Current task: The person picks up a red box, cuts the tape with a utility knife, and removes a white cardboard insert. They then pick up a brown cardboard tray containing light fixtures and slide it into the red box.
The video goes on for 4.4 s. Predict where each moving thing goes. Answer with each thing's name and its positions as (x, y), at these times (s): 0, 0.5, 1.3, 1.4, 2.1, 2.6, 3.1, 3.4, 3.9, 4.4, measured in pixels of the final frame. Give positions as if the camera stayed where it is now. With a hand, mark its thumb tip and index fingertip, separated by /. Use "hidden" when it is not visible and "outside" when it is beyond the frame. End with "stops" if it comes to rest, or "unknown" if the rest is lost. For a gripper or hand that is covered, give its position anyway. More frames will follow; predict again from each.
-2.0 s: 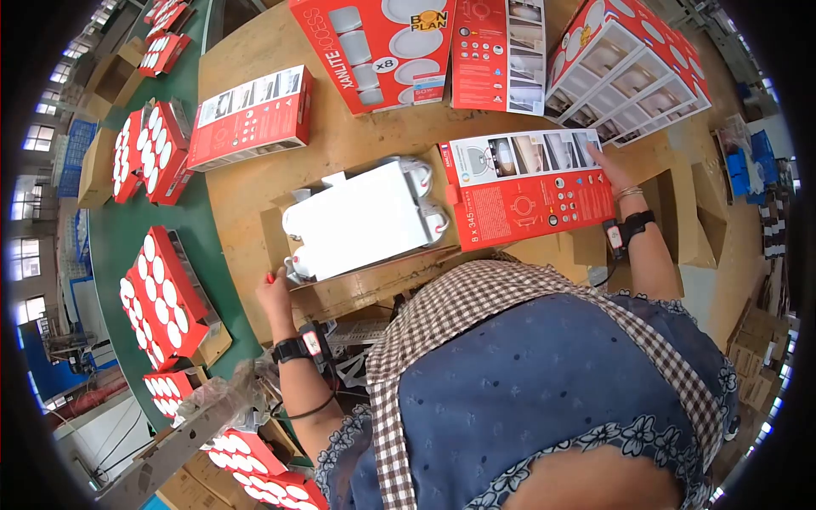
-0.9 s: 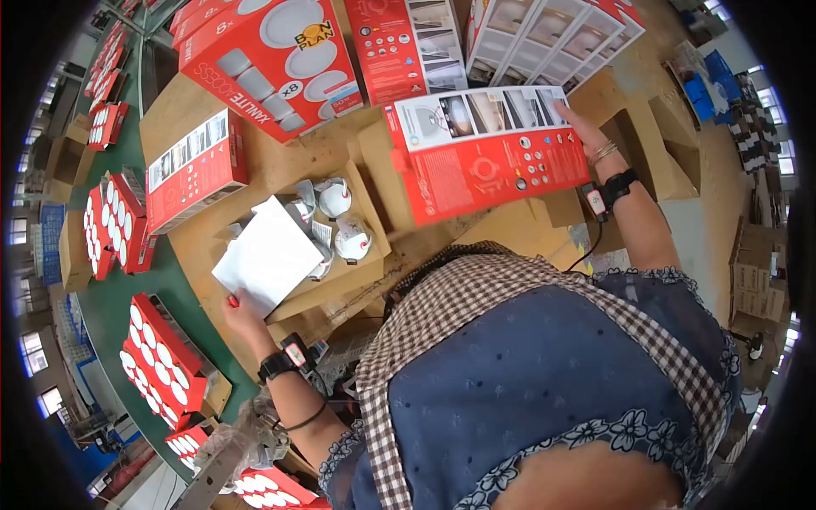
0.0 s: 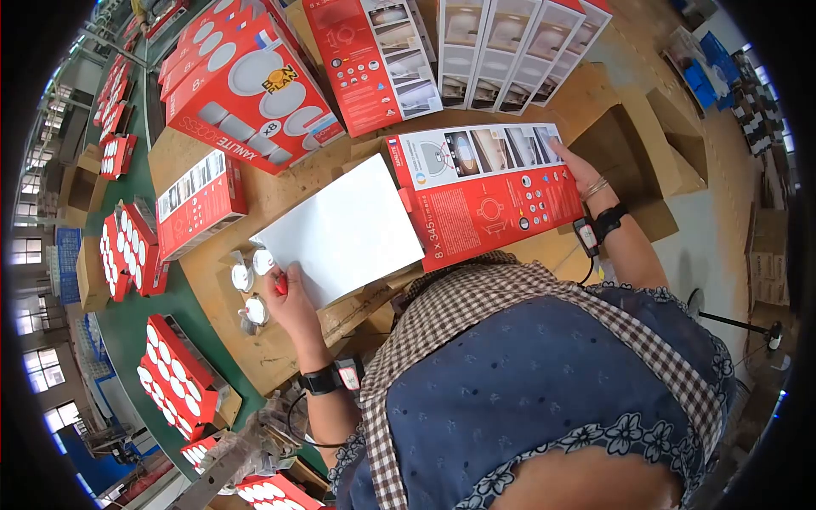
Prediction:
red product box with open flap: (487, 191) (482, 196) (457, 161) (450, 158) stops
white sheet insert: (342, 233) (359, 229) hidden hidden hidden hidden hidden hidden hidden hidden
brown cardboard tray of light fixtures: (264, 291) (264, 291) (264, 291) (264, 291) (264, 291) (264, 291) (296, 280) (286, 287) (287, 284) (282, 282)
red utility knife: (281, 286) (311, 255) (251, 347) (250, 345) (298, 347) (305, 350) (299, 347) (295, 346) hidden hidden
left hand: (293, 263)/(290, 265) (327, 235)/(319, 236) (256, 333)/(254, 332) (256, 332)/(250, 330) (299, 350)/(293, 339) (301, 350)/(297, 340) (293, 357)/(311, 352) (294, 333)/(307, 333) (294, 330)/(302, 327) (292, 337)/(298, 332)
right hand: (549, 140)/(534, 147) (544, 137)/(529, 143) (504, 127)/(506, 110) (425, 175)/(424, 159) (345, 224)/(327, 216) (322, 207)/(319, 174) (323, 209)/(330, 202) (321, 226)/(329, 219) (318, 212)/(318, 220) (314, 238)/(315, 230)

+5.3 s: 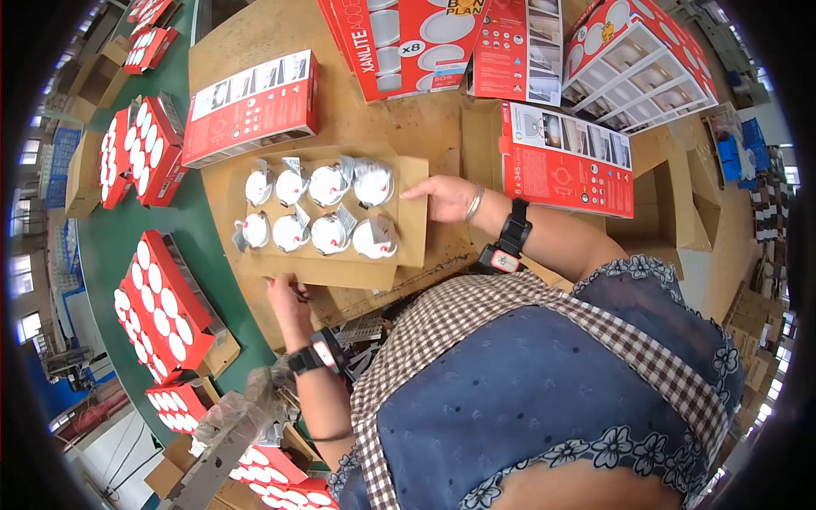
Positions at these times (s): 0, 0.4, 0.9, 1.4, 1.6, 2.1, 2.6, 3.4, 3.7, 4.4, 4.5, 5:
brown cardboard tray of light fixtures: (321, 210) (330, 237) (356, 196) (330, 208) (323, 211) (322, 224) (332, 242) (332, 242) (332, 242) (339, 230) (342, 223) (342, 223)
red utility knife: hidden (255, 264) (248, 189) (259, 247) (264, 267) (276, 309) (295, 303) (296, 303) (295, 303) (304, 308) (303, 308) (274, 333)
left hand: (286, 273)/(285, 274) (272, 264)/(273, 259) (265, 183)/(259, 173) (308, 305)/(314, 301) (305, 286)/(313, 277) (292, 297)/(293, 287) (290, 295)/(282, 297) (301, 297)/(295, 299) (302, 296)/(298, 298) (309, 296)/(302, 288) (309, 296)/(302, 288) (276, 313)/(265, 309)
right hand: (402, 191)/(387, 185) (400, 238)/(385, 249) (394, 256)/(378, 242) (353, 276)/(337, 262) (345, 278)/(332, 268) (339, 226)/(329, 211) (303, 263)/(274, 250) (301, 264)/(274, 256) (299, 266)/(277, 260) (304, 269)/(277, 266) (306, 268)/(279, 263) (409, 128)/(405, 105)

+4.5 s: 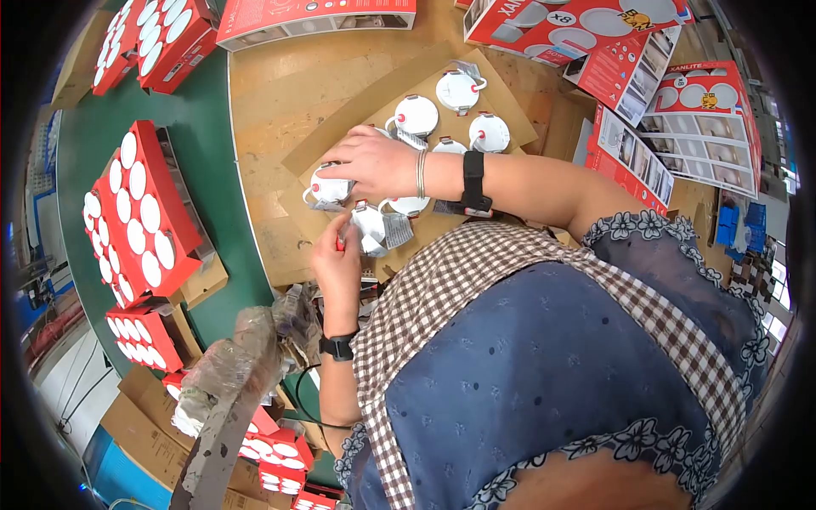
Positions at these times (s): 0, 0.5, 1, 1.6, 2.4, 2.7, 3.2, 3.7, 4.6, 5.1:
red utility knife: (340, 240) (296, 266) (303, 241) (482, 207) (489, 225) (494, 220) (491, 220) (417, 171) (400, 199) (423, 192)
left hand: (351, 226)/(344, 216) (306, 240)/(287, 234) (312, 218)/(299, 206) (481, 204)/(492, 182) (486, 212)/(497, 191) (485, 211)/(494, 193) (483, 215)/(492, 198) (429, 173)/(435, 154) (399, 196)/(403, 170) (420, 194)/(421, 170)
right hand: (356, 193)/(324, 180) (519, 84)/(521, 61) (524, 140)/(521, 131) (509, 147)/(506, 144) (504, 149)/(503, 148) (501, 149)/(500, 147) (501, 150)/(501, 148) (501, 128)/(498, 124) (453, 178)/(453, 167) (456, 176)/(459, 166)

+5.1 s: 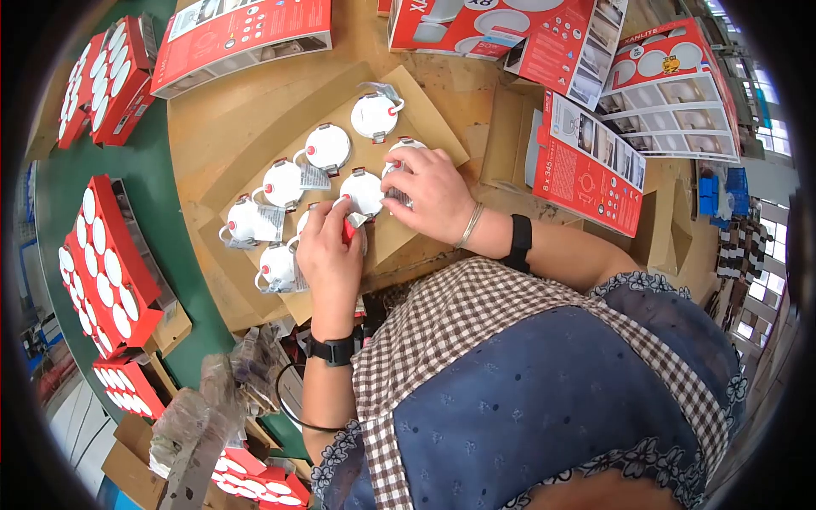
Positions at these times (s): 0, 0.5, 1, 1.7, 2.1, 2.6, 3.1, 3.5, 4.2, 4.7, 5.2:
red utility knife: (351, 228) (355, 224) (352, 219) (273, 212) (265, 191) (250, 195) (239, 286) (249, 284) (308, 239) (315, 233) (315, 234)
left hand: (349, 231)/(345, 204) (354, 227)/(352, 203) (349, 223)/(354, 200) (288, 202)/(284, 187) (267, 192)/(266, 168) (254, 197)/(251, 168) (242, 263)/(234, 257) (254, 266)/(247, 260) (300, 242)/(296, 213) (308, 233)/(310, 210) (311, 235)/(312, 212)
right hand: (386, 205)/(387, 194) (390, 191)/(392, 191) (393, 191)/(394, 186) (358, 153)/(357, 149) (356, 136)/(355, 133) (350, 139)/(351, 137) (343, 224)/(340, 217) (350, 219)/(344, 213) (352, 216)/(347, 210) (353, 210)/(351, 206) (355, 211)/(353, 207)

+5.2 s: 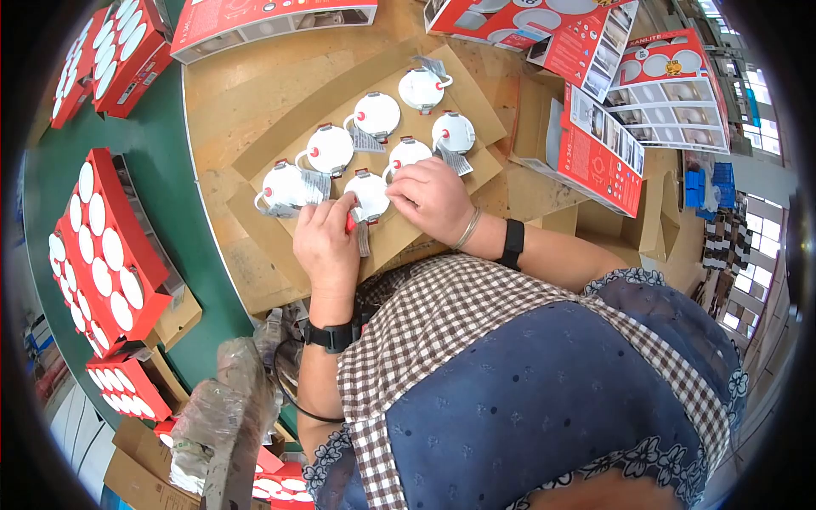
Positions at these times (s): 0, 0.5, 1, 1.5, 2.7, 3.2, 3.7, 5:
red utility knife: (352, 221) (244, 252) (285, 220) (311, 178) hidden (310, 179) stops
left hand: (346, 221)/(351, 196) (255, 219)/(252, 212) (282, 211)/(279, 184) (306, 180)/(307, 155) unknown
right hand: (396, 198)/(395, 194) (375, 154)/(374, 150) (352, 157)/(355, 149) (351, 152)/(352, 150) stops

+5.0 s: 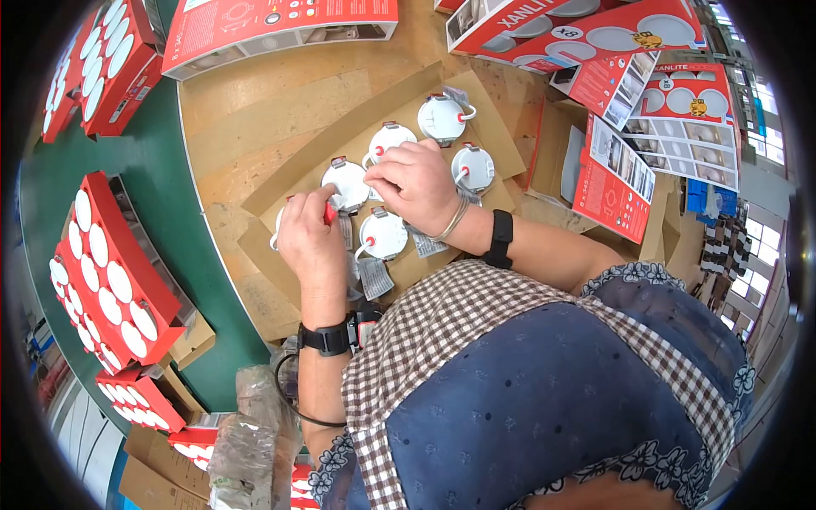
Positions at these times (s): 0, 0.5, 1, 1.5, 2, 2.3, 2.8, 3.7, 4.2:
red utility knife: (331, 210) (331, 211) (330, 211) (267, 297) (305, 301) (327, 304) (331, 295) stops
left hand: (325, 210)/(329, 191) (325, 211)/(330, 192) (324, 212)/(328, 191) (274, 262)/(269, 254) (313, 280)/(281, 265) (343, 281)/(329, 270) (350, 276)/(340, 266) (349, 275)/(341, 273) (349, 280)/(342, 276)
right hand: (377, 182)/(374, 182) (377, 184)/(375, 182) (376, 183)/(374, 180) (408, 195)/(411, 190) (390, 272)/(388, 266) (387, 276)/(391, 264) (396, 263)/(400, 260) stops

